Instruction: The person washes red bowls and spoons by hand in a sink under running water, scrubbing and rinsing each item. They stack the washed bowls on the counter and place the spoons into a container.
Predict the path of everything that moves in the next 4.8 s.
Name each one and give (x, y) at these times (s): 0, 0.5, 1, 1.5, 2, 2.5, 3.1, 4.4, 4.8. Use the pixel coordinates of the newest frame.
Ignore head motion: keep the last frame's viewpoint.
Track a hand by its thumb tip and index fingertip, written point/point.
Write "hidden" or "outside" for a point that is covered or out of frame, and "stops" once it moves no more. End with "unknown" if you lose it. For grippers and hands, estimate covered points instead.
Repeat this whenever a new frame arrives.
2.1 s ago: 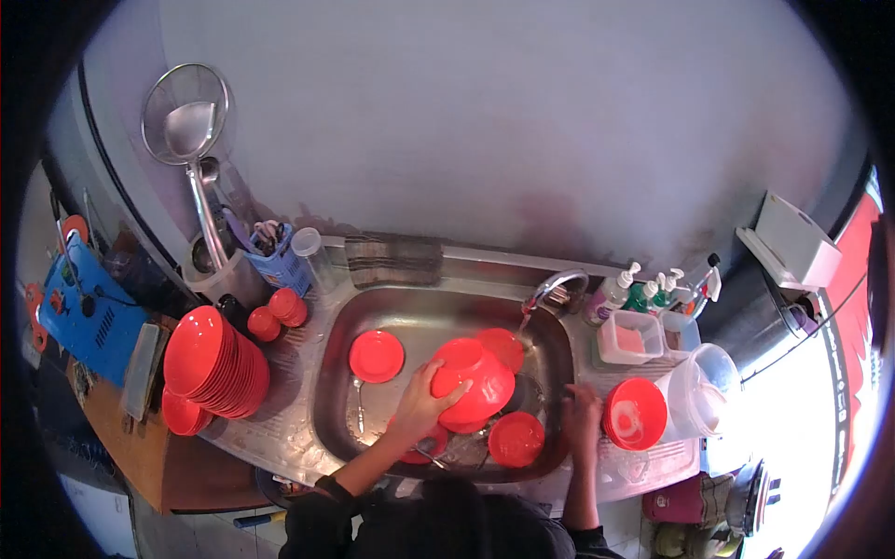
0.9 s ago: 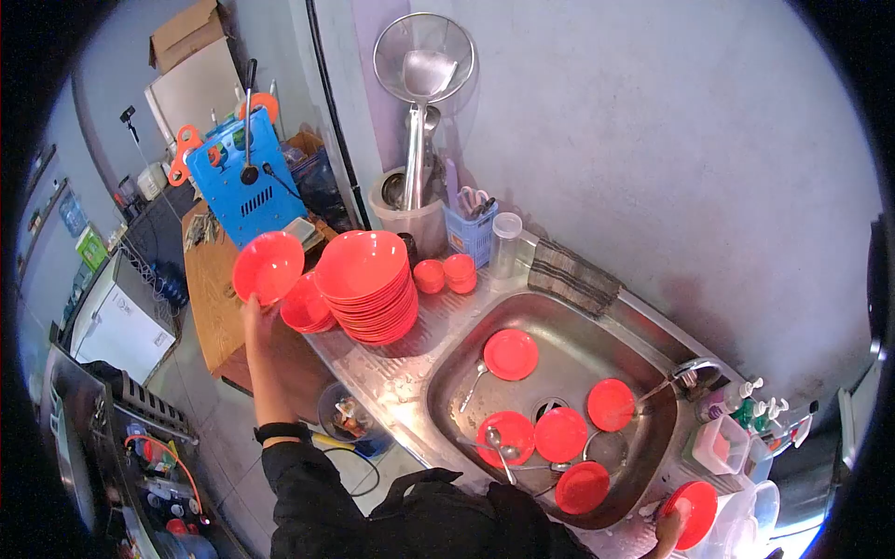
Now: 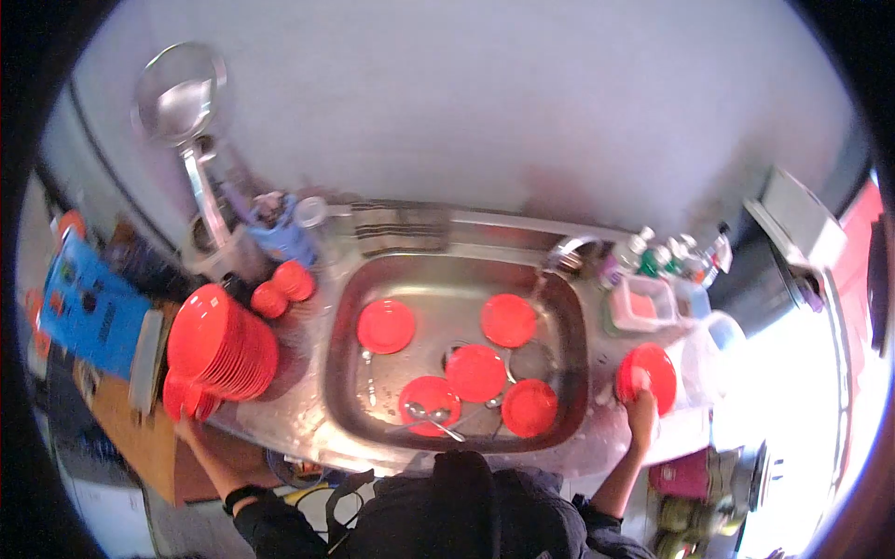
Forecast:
red bowl: (647, 380) (659, 355) (535, 330) (528, 306) (528, 311) (529, 315) (525, 294) (541, 300) (546, 294)
left hand: (180, 402)/(180, 409) (191, 396)/(183, 410) (360, 390)/(348, 372) (371, 402)/(342, 384) (445, 371)/(443, 356) (484, 327)/(495, 328) (514, 330)/(521, 315) (448, 328)/(460, 329) (451, 331)/(463, 332)
right hand: (630, 397)/(634, 394) (632, 395)/(632, 381) (556, 333)/(547, 322) (561, 315)/(548, 306) unknown

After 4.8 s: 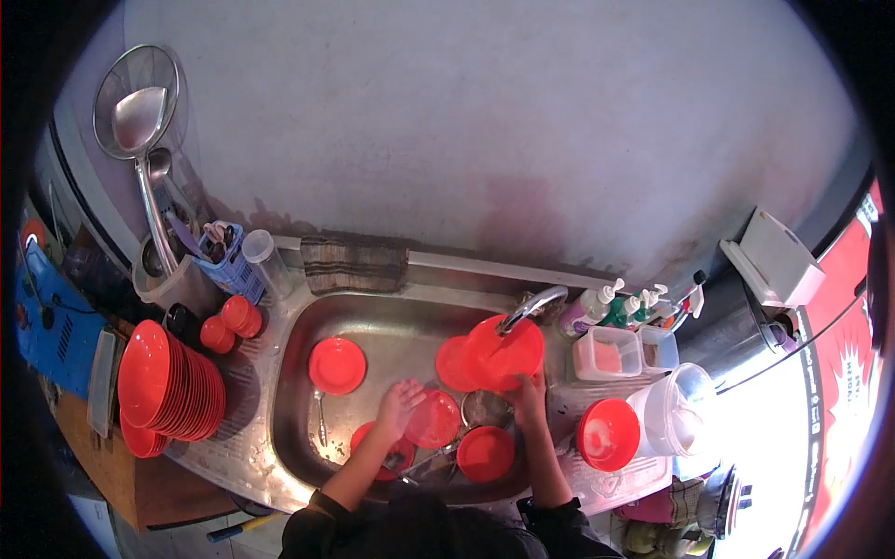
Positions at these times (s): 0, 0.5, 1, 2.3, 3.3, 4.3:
red bowl: (505, 352) (486, 347) (469, 364) (498, 354) (447, 371) (392, 422)
red bowl: (608, 435) (608, 435) (608, 435) (610, 434) (624, 425) (543, 392)
left hand: (403, 382)/(416, 381) (405, 382)/(420, 381) (411, 381)/(431, 385) (487, 366)/(490, 359) (405, 368)/(416, 360) (380, 424)/(380, 399)
right hand: (516, 375)/(523, 356) (504, 372)/(507, 357) (493, 385)/(503, 361) (577, 440)/(588, 426) (604, 439)/(615, 426) (543, 431)/(551, 416)

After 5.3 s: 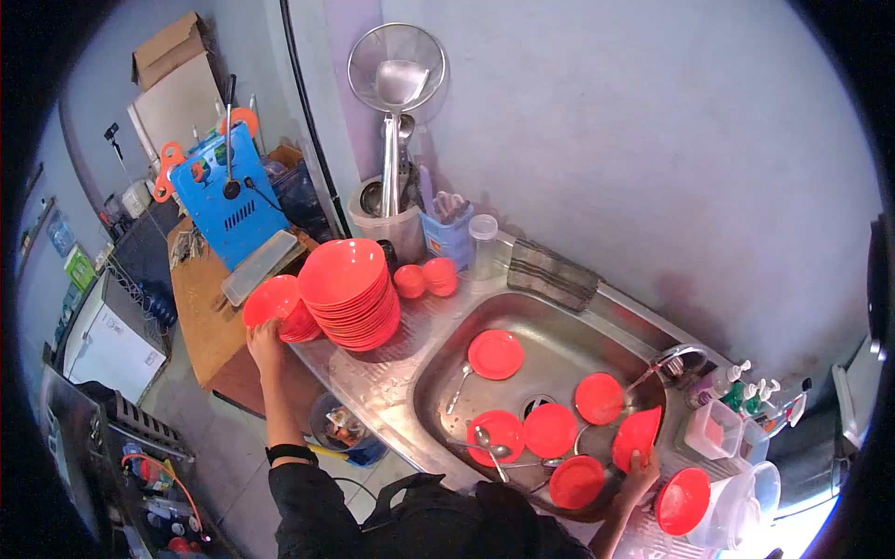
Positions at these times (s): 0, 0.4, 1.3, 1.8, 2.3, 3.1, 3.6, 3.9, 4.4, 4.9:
red bowl: (274, 305) (286, 305) (294, 316) stops
red bowl: (638, 440) (633, 431) (622, 386) (623, 392) (628, 392) (626, 398) (617, 397) (619, 383) (630, 378) (635, 392)
left hand: (273, 329)/(276, 318) (287, 331)/(291, 320) (387, 360)/(393, 346) (493, 412)/(505, 407) (501, 415)/(513, 415) (537, 400)/(546, 396) (600, 413)/(604, 403) (594, 410)/(597, 403) (583, 396)/(600, 384) (567, 398)/(570, 382)
right hand: (635, 451)/(643, 440) (636, 441)/(642, 429) (636, 416)/(635, 405) (645, 410)/(642, 400) (641, 402)/(636, 390) (655, 413)/(643, 398) (622, 414)/(611, 401) (653, 406)/(632, 394) (635, 406)/(648, 389) (635, 422)/(649, 404)

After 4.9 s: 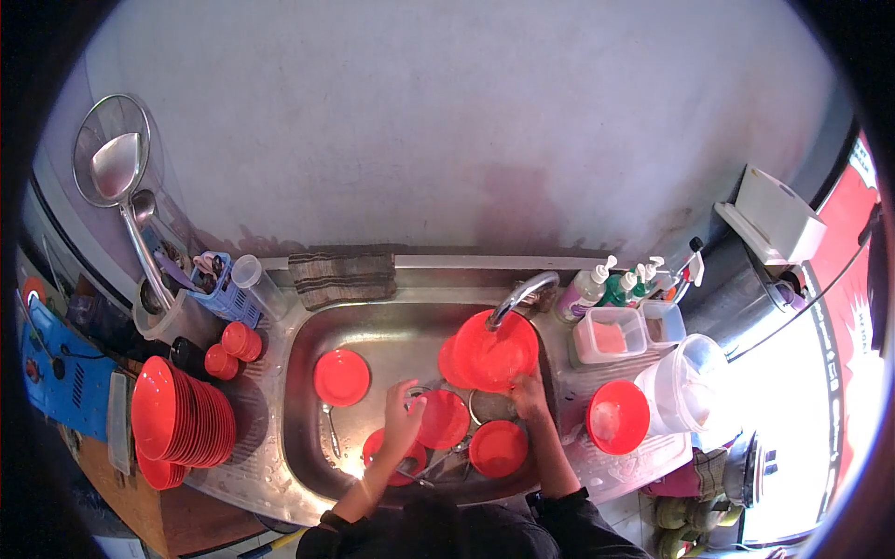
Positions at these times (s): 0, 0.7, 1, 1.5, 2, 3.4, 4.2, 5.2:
red bowl: (495, 349) (489, 355) (476, 359) (474, 357) (468, 363) (376, 423) (118, 451) (156, 465)
red bowl: (618, 416) (618, 416) (618, 416) (618, 416) (618, 416) (619, 413) (616, 419) (583, 389)
left hand: (423, 401)/(416, 383) (417, 403)/(413, 390) (420, 404)/(418, 394) (417, 405)/(418, 396) (412, 401)/(421, 398) (389, 443)/(379, 433) (133, 472)/(125, 466) (170, 492)/(159, 484)
right hand: (512, 381)/(519, 352) (512, 380)/(520, 343) (503, 382)/(509, 346) (496, 383)/(498, 352) (489, 390)/(497, 351) (589, 435)/(592, 433) (592, 430)/(597, 429) (576, 441)/(576, 430)

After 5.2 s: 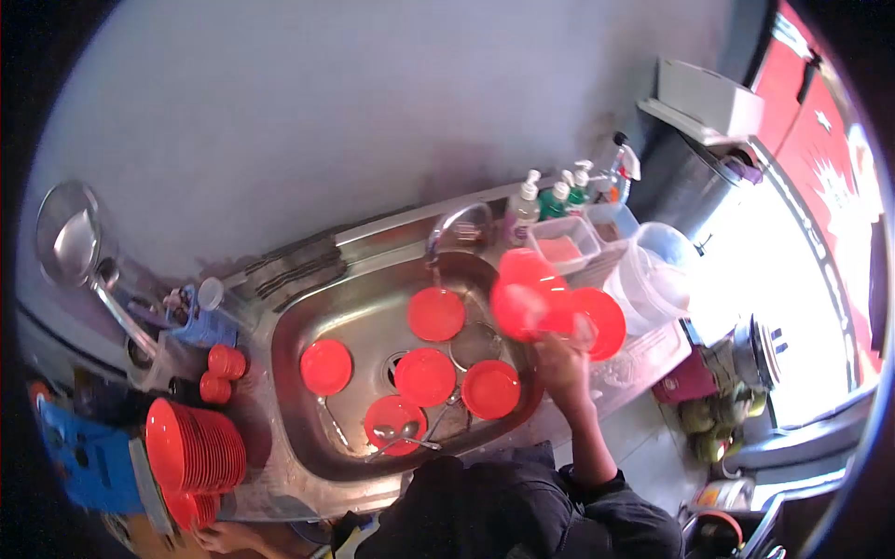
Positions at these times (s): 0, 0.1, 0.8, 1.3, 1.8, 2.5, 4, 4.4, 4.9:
red bowl: (531, 296) (489, 318) (445, 293) (432, 314) (430, 300) (436, 319) (437, 303) (420, 298) (438, 288)
left hand: (200, 521)/(189, 518) (215, 503)/(207, 497) (373, 430)/(375, 422) (378, 425)/(381, 417) (379, 423)/(381, 414) (383, 435)/(386, 425) (390, 433)/(394, 426) stops
right hand: (543, 350)/(539, 339) (512, 356)/(508, 344) (471, 292)/(463, 287) (473, 309)/(458, 305) (446, 311)/(445, 301) (448, 303)/(442, 298) (463, 300)/(449, 289) (448, 333)/(430, 326) (458, 328)/(447, 323)

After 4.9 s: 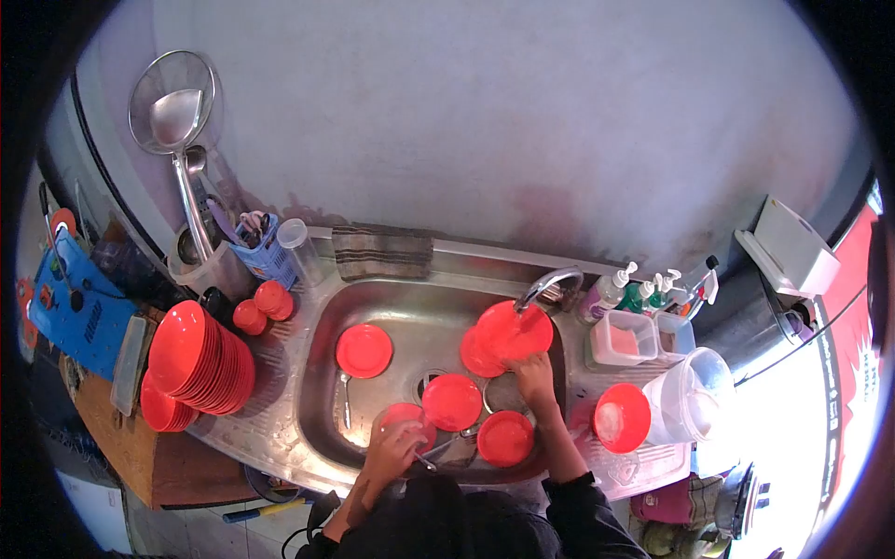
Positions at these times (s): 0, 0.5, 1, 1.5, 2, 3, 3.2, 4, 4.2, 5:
red bowl: (515, 331) (500, 337) (446, 375) (431, 382) (269, 337) (160, 402) stops
red bowl: (621, 418) (621, 418) (621, 418) (621, 417) (604, 406) (499, 357) (507, 342) (505, 342) (502, 346) (485, 346)
left hand: (416, 443)/(424, 440) (425, 385)/(431, 380) (425, 390)/(422, 376) (395, 390)/(408, 365) (238, 373)/(218, 345) (149, 413)/(146, 407) (153, 413)/(145, 410) (321, 399)/(325, 391) (317, 402)/(322, 395) (355, 413)/(356, 404)
right hand: (512, 373)/(503, 365) (508, 377)/(498, 368) (489, 419)/(477, 407) (594, 435)/(602, 427) (594, 426)/(597, 416) (519, 385)/(515, 377) (513, 371)/(509, 361) (539, 351)/(527, 340) (540, 352)/(525, 342) (502, 357)/(499, 335)

